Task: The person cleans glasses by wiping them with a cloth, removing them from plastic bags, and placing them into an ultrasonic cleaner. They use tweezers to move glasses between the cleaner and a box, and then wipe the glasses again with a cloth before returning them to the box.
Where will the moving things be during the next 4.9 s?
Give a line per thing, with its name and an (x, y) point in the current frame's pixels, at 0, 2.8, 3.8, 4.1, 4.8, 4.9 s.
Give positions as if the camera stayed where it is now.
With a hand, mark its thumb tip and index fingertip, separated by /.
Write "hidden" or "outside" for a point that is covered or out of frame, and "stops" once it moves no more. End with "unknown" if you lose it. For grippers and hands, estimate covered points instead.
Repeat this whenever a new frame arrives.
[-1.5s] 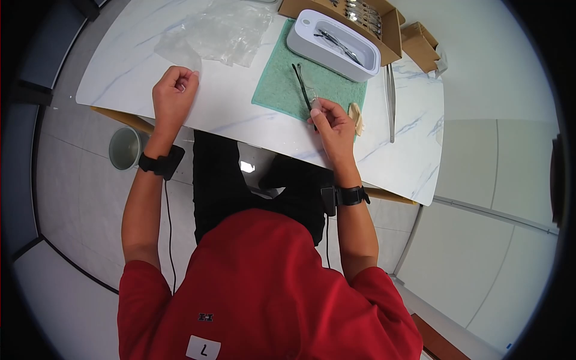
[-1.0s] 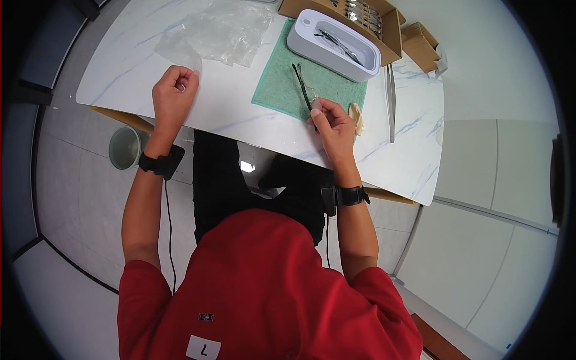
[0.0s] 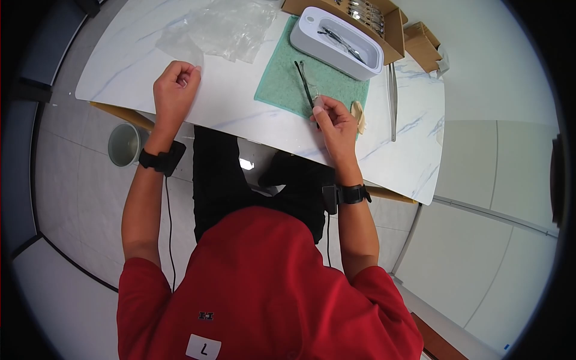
rimless glasses with black temples: (309, 93) (309, 93) (308, 94) (301, 103) stops
right hand: (316, 110)/(317, 99) (315, 109)/(317, 99) (312, 111)/(317, 101) (307, 119)/(314, 109) stops

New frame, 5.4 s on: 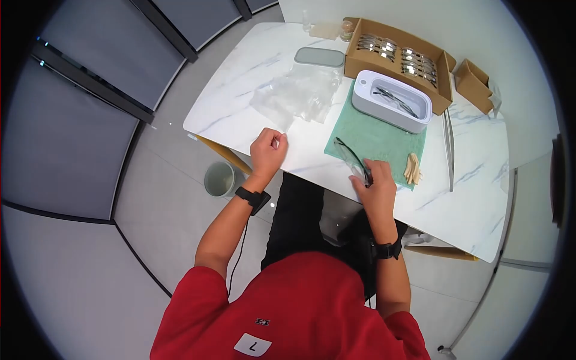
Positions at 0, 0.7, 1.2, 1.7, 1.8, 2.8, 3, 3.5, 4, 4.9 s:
rimless glasses with black temples: (353, 162) (365, 162) (364, 166) (370, 161) (372, 159) (365, 164) (367, 165) (361, 164) (359, 159) (356, 163)
left hand: (284, 136)/(279, 140) (288, 137)/(284, 141) (286, 136)/(282, 139) (324, 161)/(325, 160) (336, 162)/(339, 160) (349, 152)/(354, 153) (353, 154)/(357, 152) (350, 154)/(353, 156) (352, 159)/(356, 159) (353, 166)/(356, 161)
right hand: (356, 179)/(368, 162) (366, 176)/(375, 166) (368, 177)/(376, 166) (376, 174)/(379, 165) (377, 173)/(379, 164) (371, 186)/(378, 171) (371, 185)/(381, 169) (365, 180)/(375, 165) (369, 176)/(372, 165) (370, 178)/(373, 165)

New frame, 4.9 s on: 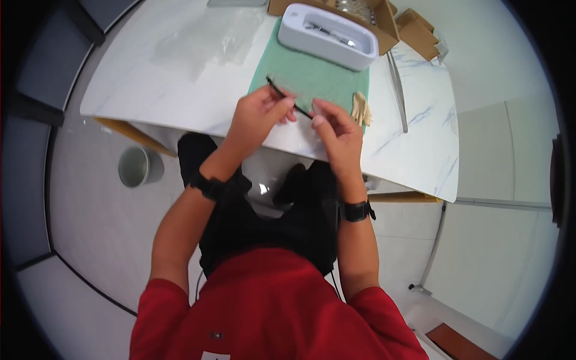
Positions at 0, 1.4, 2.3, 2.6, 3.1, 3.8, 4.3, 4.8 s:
rimless glasses with black temples: (292, 102) (300, 106) (302, 108) (304, 103) (305, 104) (255, 116) (255, 130) (259, 142)
clear plastic bag: (178, 59) (178, 59) (178, 59) (178, 59) (178, 59) (190, 78) (195, 90) (208, 90)
left hand: (290, 105)/(293, 99) (288, 99)/(294, 95) (287, 94)/(295, 96) (254, 105)/(254, 92) (201, 71)/(189, 74) (200, 105)/(197, 103) (209, 119)/(205, 121) (213, 125)/(211, 125)
right hand: (314, 120)/(316, 103) (308, 125)/(315, 105) (313, 125)/(321, 106) (312, 122)/(320, 105) (313, 123)/(319, 106) (267, 139)/(277, 117) (272, 153)/(275, 133) (275, 163)/(282, 140)

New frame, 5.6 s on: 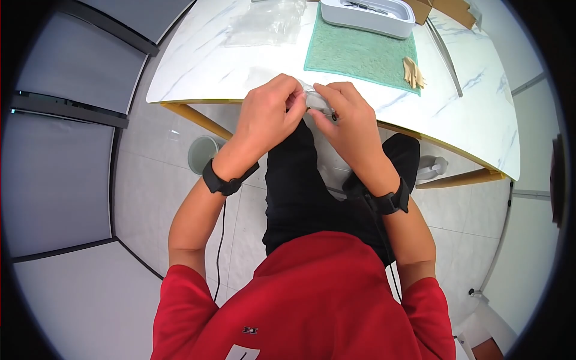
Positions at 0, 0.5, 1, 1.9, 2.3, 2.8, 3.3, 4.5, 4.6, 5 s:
rimless glasses with black temples: (308, 97) (319, 83) (360, 67) (449, 63) (467, 31) (456, 23) (452, 17) stops
clear plastic bag: (268, 79) (283, 72) (365, 71) (455, 65) (470, 33) (459, 23) (454, 17) stops
long metal tweezers: (446, 56) (446, 56) (446, 56) (446, 56) (446, 56) (446, 56) (446, 56) (461, 24) (446, 24) (417, 15)
left hand: (301, 94)/(295, 95) (313, 87)/(308, 87) (317, 60)/(301, 33) (365, 78)/(364, 53) (336, 78)/(336, 56) (336, 84)/(335, 64) (336, 80)/(333, 60) (329, 77)/(325, 73) stops
right hand: (319, 114)/(319, 89) (327, 96)/(328, 81) (389, 74)/(387, 65) (481, 67)/(476, 62) (487, 38)/(485, 39) (475, 29)/(474, 31) (480, 32)/(484, 31) (478, 58)/(478, 56) (473, 50)/(473, 42) (448, 27)/(444, 18)

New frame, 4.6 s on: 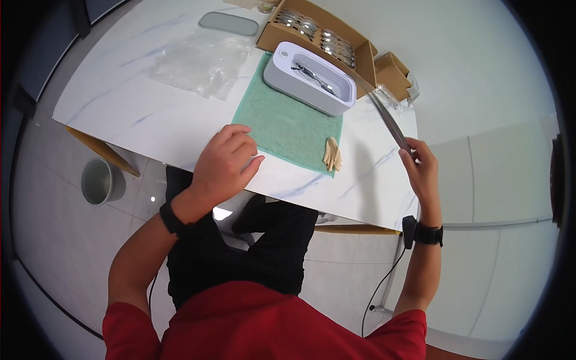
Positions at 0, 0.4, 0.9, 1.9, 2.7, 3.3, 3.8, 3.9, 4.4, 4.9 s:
long metal tweezers: (387, 119) (364, 105) (393, 102) (373, 137) (386, 74) (386, 74) (405, 75) (410, 82) (407, 116) (377, 120)
rimless glasses with black temples: (315, 78) (315, 78) (340, 66) (298, 117) stops
rimless glasses with dark temples: hidden hidden hidden hidden hidden hidden (352, 43) (352, 43) (317, 83) (317, 83)
right hand: (403, 150)/(406, 142) (390, 128)/(390, 118) (414, 131)/(415, 121) (404, 168)/(407, 153) (391, 86)/(394, 83) (395, 85)/(394, 84) (422, 104)/(423, 97) (426, 114)/(429, 105) (411, 134)/(415, 123) (372, 139)/(377, 139)

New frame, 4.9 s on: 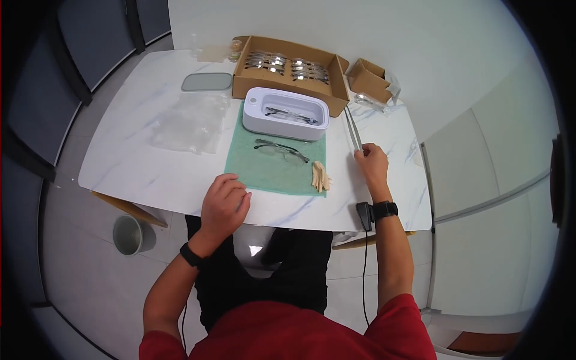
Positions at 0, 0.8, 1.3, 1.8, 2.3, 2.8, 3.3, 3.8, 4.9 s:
long metal tweezers: (355, 131) (353, 146) stops
small beige wiping cloth: (320, 176) (320, 176) (320, 176) (320, 176) (320, 176) (320, 176) (319, 170) (323, 166) (282, 176)
left hand: (246, 196)/(245, 195) (246, 121)/(256, 102) (244, 117)/(253, 101) (254, 127)/(265, 109) (235, 185)/(240, 176) (249, 168)/(253, 154) (266, 151)/(269, 145) (267, 152)/(268, 148) (268, 156)/(282, 166)
right hand: (358, 150)/(364, 149) (364, 151)/(363, 153) (361, 153)/(360, 153) (364, 152)/(362, 153) (364, 151)/(361, 153) (327, 174)/(334, 162) (318, 176)/(324, 165) (325, 172)/(326, 164) (292, 186)/(289, 178)

